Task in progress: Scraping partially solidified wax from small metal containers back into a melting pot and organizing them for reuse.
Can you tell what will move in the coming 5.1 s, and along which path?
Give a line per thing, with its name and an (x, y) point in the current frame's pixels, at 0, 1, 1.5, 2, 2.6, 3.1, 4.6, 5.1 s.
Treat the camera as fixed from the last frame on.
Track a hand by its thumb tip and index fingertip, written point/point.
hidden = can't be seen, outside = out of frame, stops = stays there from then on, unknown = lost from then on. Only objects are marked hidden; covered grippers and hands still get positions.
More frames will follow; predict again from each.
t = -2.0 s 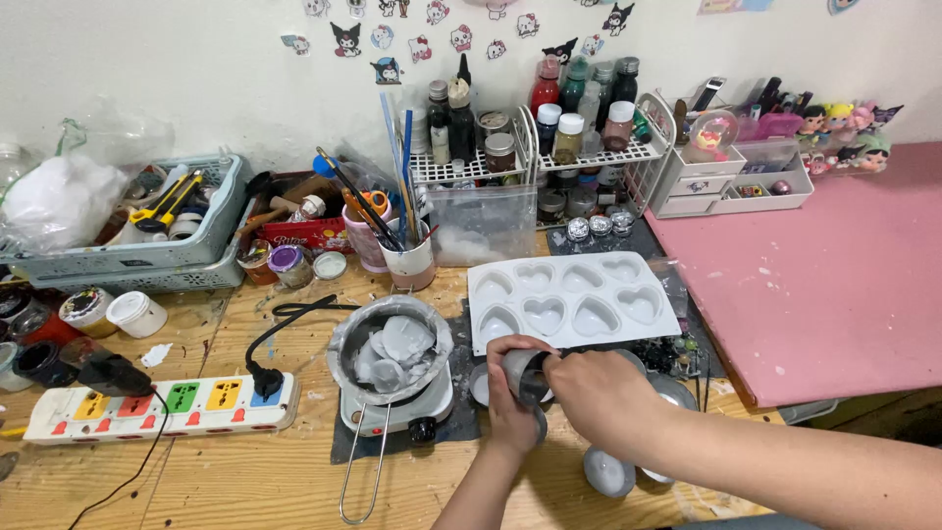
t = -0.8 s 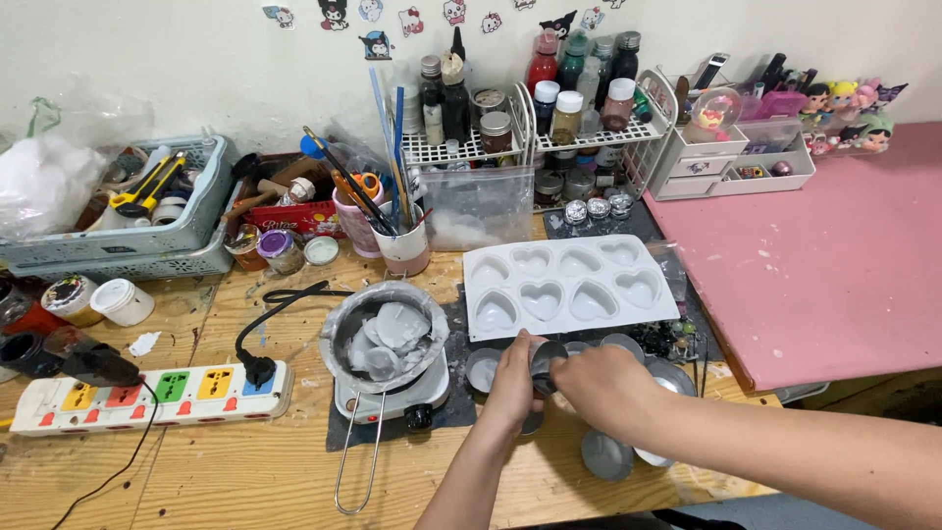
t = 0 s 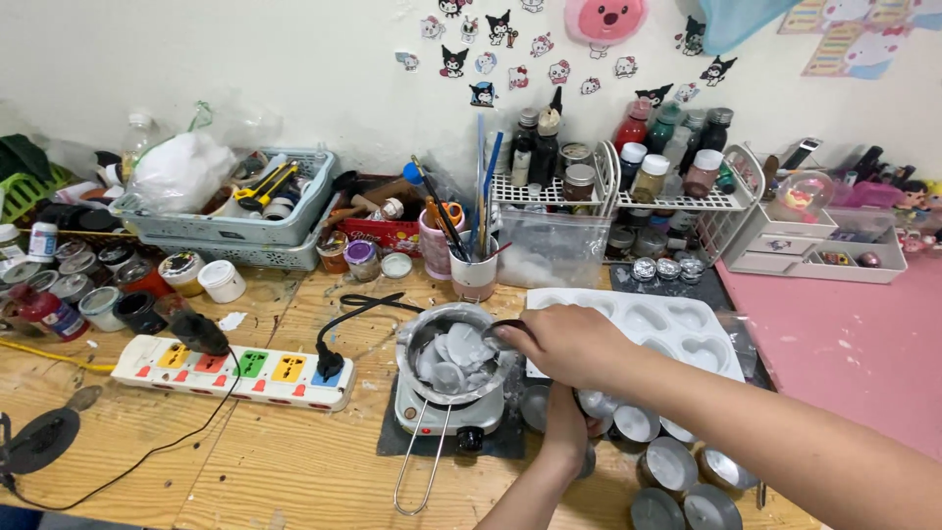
small round metal tin: (596, 397) (593, 397) (600, 396) (593, 396) (591, 407) (603, 422) (602, 416) (585, 401)
metal spoon: (509, 330) (514, 322) (621, 403) (606, 399) (602, 411) (610, 420) (618, 417) (579, 397)
left hand: (561, 368)/(587, 386) (567, 364)/(608, 376) (566, 364)/(615, 373) (562, 372)/(598, 379) (569, 381)/(602, 390) (590, 384)/(616, 404) (584, 378)/(614, 412) (561, 366)/(598, 392)
right hand: (501, 337)/(535, 342) (502, 334)/(537, 318) (673, 426)/(663, 404) (645, 425)/(646, 417) (639, 435)/(630, 420) (634, 443)/(630, 431) (625, 432)/(614, 408) (601, 411)/(583, 381)

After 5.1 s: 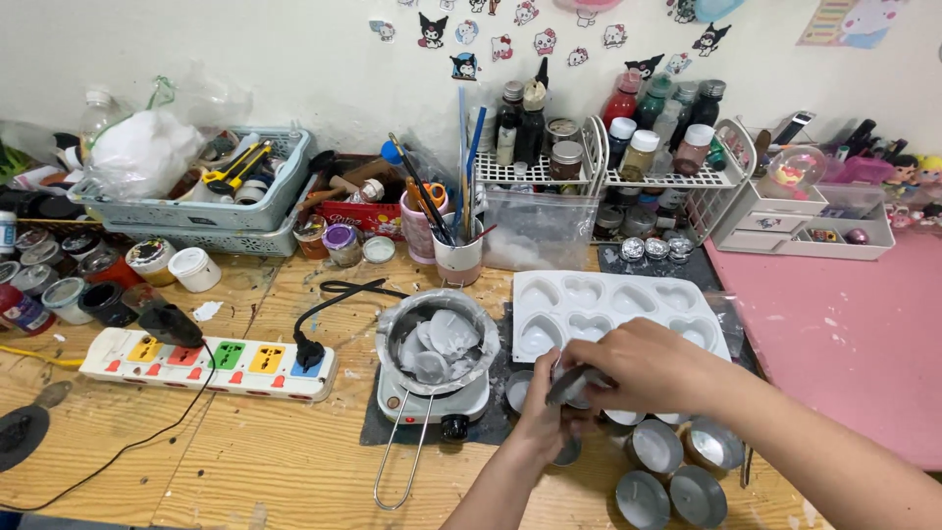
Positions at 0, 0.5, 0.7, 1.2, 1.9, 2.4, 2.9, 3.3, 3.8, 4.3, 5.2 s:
small round metal tin: (574, 384) (566, 378) (567, 379) (556, 374) (568, 388) (570, 388) (572, 393) (569, 393) (573, 384) (579, 392) (589, 405)
metal spoon: (568, 383) (511, 299) (577, 335) (565, 368) (578, 380) (580, 377) (586, 394) (582, 392) (580, 376) (583, 385) (595, 406)
left hand: (549, 349)/(587, 375) (536, 345)/(592, 371) (530, 346)/(583, 356) (524, 359)/(557, 353) (543, 355)/(572, 374) (540, 356)/(576, 368) (537, 367)/(577, 369) (545, 390)/(570, 366) (541, 364)/(573, 365) (556, 356)/(587, 373) (579, 370)/(603, 394)
right hand: (590, 397)/(573, 367) (506, 321)/(507, 291) (580, 359)/(586, 336) (617, 395)/(610, 372) (623, 391)/(615, 375) (634, 399)/(626, 386) (639, 418)/(634, 405) (635, 424)/(627, 407) (620, 400)/(617, 394) (628, 415)/(619, 404) (636, 436)/(628, 420)

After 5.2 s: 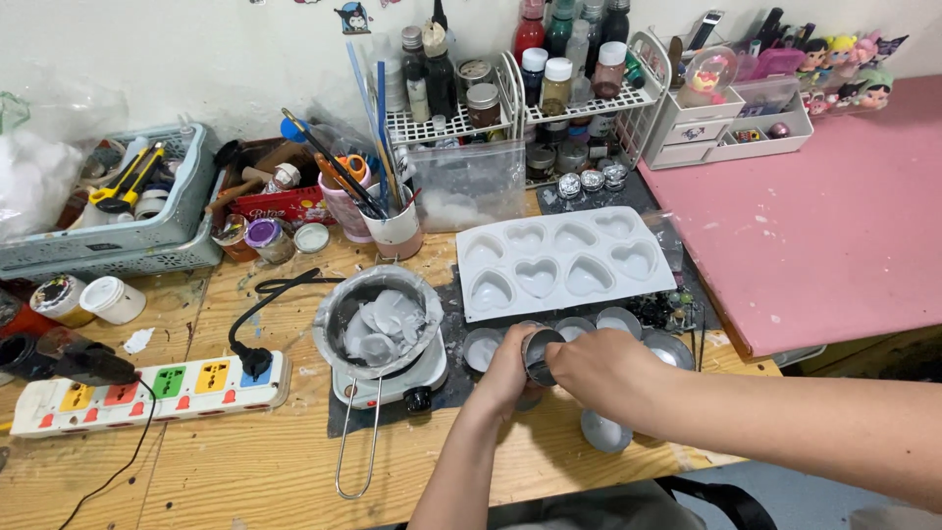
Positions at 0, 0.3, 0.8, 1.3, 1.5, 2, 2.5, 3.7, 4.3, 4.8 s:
small round metal tin: (542, 355) (544, 347) (508, 307) (552, 351) (549, 350) (540, 345) (536, 346) (523, 341) (503, 333) (526, 343)
metal spoon: (543, 356) (552, 341) (517, 329) (395, 304) (400, 302) (408, 289) (415, 294) (550, 327) (514, 326) (538, 329)
left hand: (526, 323)/(554, 341) (521, 320)/(550, 336) (482, 318)/(510, 325) (515, 322)/(540, 358) (506, 318)/(535, 308) (500, 316)/(534, 336) (493, 316)/(536, 340) (489, 336)/(520, 311) (477, 338)/(496, 308) (489, 327)/(524, 323)
right hand: (585, 375)/(576, 362) (591, 371)/(580, 364) (507, 310)/(535, 340) (405, 330)/(430, 288) (397, 334)/(432, 288) (401, 325)/(449, 285) (418, 325)/(452, 287) (589, 340)/(592, 325) (557, 339)/(560, 339) (581, 341)/(572, 327)

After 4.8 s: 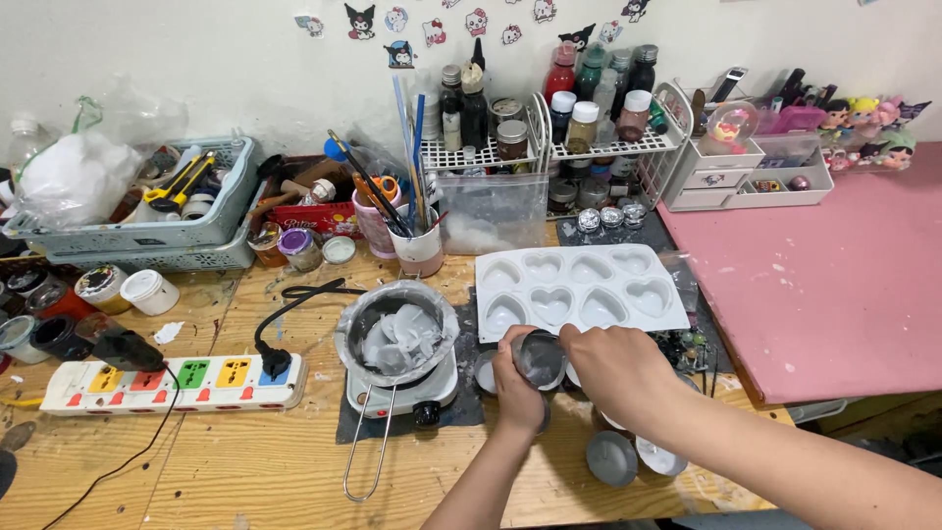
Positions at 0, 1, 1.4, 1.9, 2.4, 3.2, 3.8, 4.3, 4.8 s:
small round metal tin: (539, 359) (551, 371) (554, 369) (549, 365) (540, 357) (550, 373) (553, 363) (553, 353) (559, 364)
metal spoon: (552, 344) (561, 362) (564, 356) (561, 361) (548, 353) (553, 372) (565, 367) (459, 296) (406, 303)
left hand: (504, 340)/(538, 339) (527, 340)/(553, 358) (528, 336)/(560, 361) (512, 336)/(553, 348) (510, 341)/(540, 335) (534, 340)/(560, 353) (525, 331)/(552, 344) (521, 331)/(543, 331) (525, 338)/(542, 359)
right hand: (593, 360)/(585, 346) (602, 374)/(601, 365) (614, 369)/(608, 361) (617, 390)/(610, 370) (591, 379)/(587, 368) (592, 393)/(588, 383) (563, 381)/(595, 403) (464, 304)/(490, 298) (399, 325)/(459, 306)

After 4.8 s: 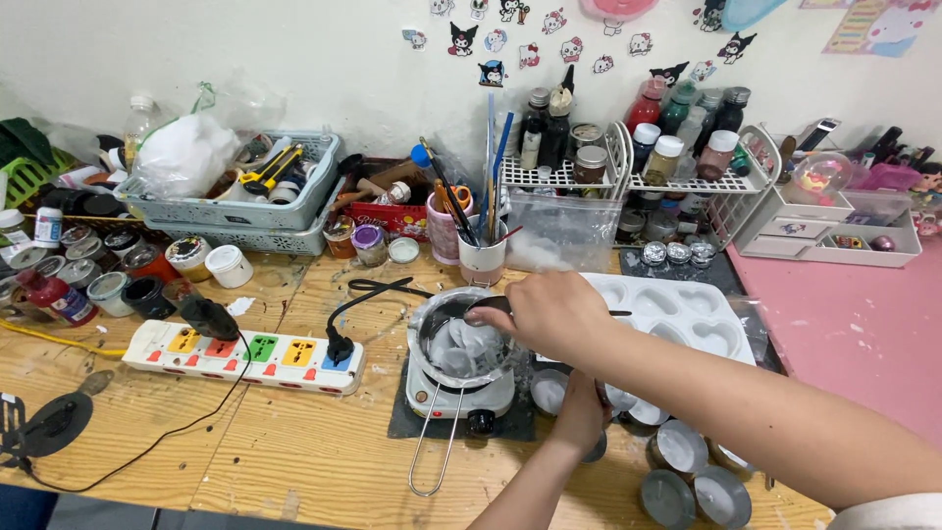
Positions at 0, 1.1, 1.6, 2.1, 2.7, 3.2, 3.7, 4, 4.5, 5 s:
small round metal tin: (617, 393) (615, 389) (612, 381) (605, 378) (606, 379) (605, 387) (618, 394) (609, 386) (617, 395) (622, 414)
metal spoon: (487, 306) (495, 311) (505, 312) (629, 351) (615, 375) (609, 376) (619, 396) (625, 380) (625, 397) (629, 409)
left hand: (584, 361)/(599, 386) (578, 350)/(610, 374) (581, 351)/(610, 386) (571, 346)/(616, 364) (571, 366)/(609, 355) (576, 353)/(610, 378) (599, 356)/(612, 388) (585, 351)/(614, 390) (595, 361)/(611, 401) (610, 377)/(626, 402)
right hand: (479, 325)/(535, 317) (505, 330)/(525, 304) (513, 329)/(506, 321) (648, 358)/(651, 350) (672, 423)/(654, 383) (656, 408)/(648, 388) (664, 415)/(663, 402) (688, 407)/(673, 386) (672, 406)/(673, 394) (664, 423)/(662, 410)

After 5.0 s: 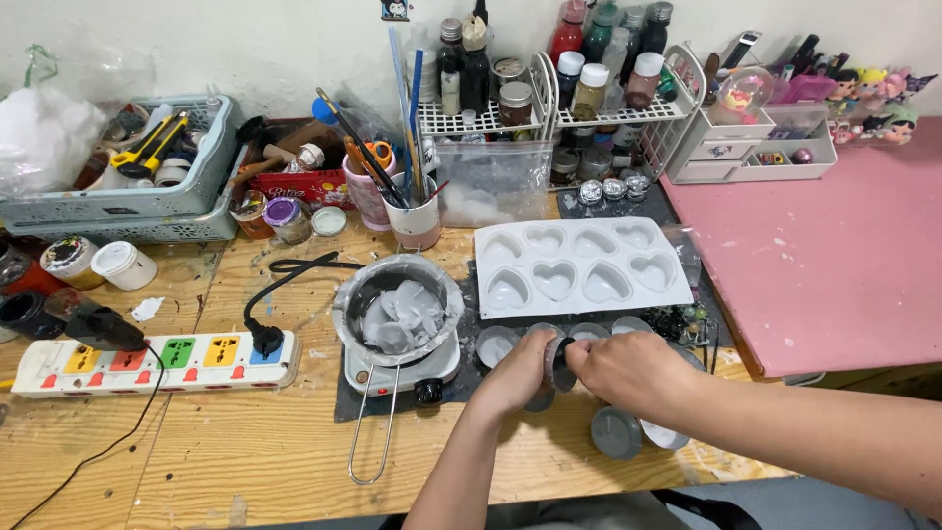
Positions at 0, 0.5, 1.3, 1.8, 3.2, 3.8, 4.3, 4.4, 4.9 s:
small round metal tin: (559, 362) (551, 349) (518, 333) (540, 333) (533, 328) (526, 342) (530, 338) (532, 339) (539, 347)
metal spoon: (565, 358) (555, 345) (535, 336) (403, 279) (552, 309) (540, 332) (548, 324) (543, 329) (549, 334)
left hand: (545, 328)/(563, 350) (535, 321)/(552, 340) (476, 316)/(523, 317) (526, 323)/(518, 296) (508, 330)/(528, 299) (500, 335)/(525, 326) (492, 318)/(529, 322) (498, 319)/(532, 322) (512, 318)/(544, 334)
right hand: (599, 367)/(596, 354) (592, 356)/(590, 349) (525, 336)/(560, 367) (429, 279)/(434, 270) (601, 334)/(599, 321) (579, 342)/(575, 335) (595, 351)/(593, 334) (591, 347)/(589, 335) (587, 345)/(590, 337)

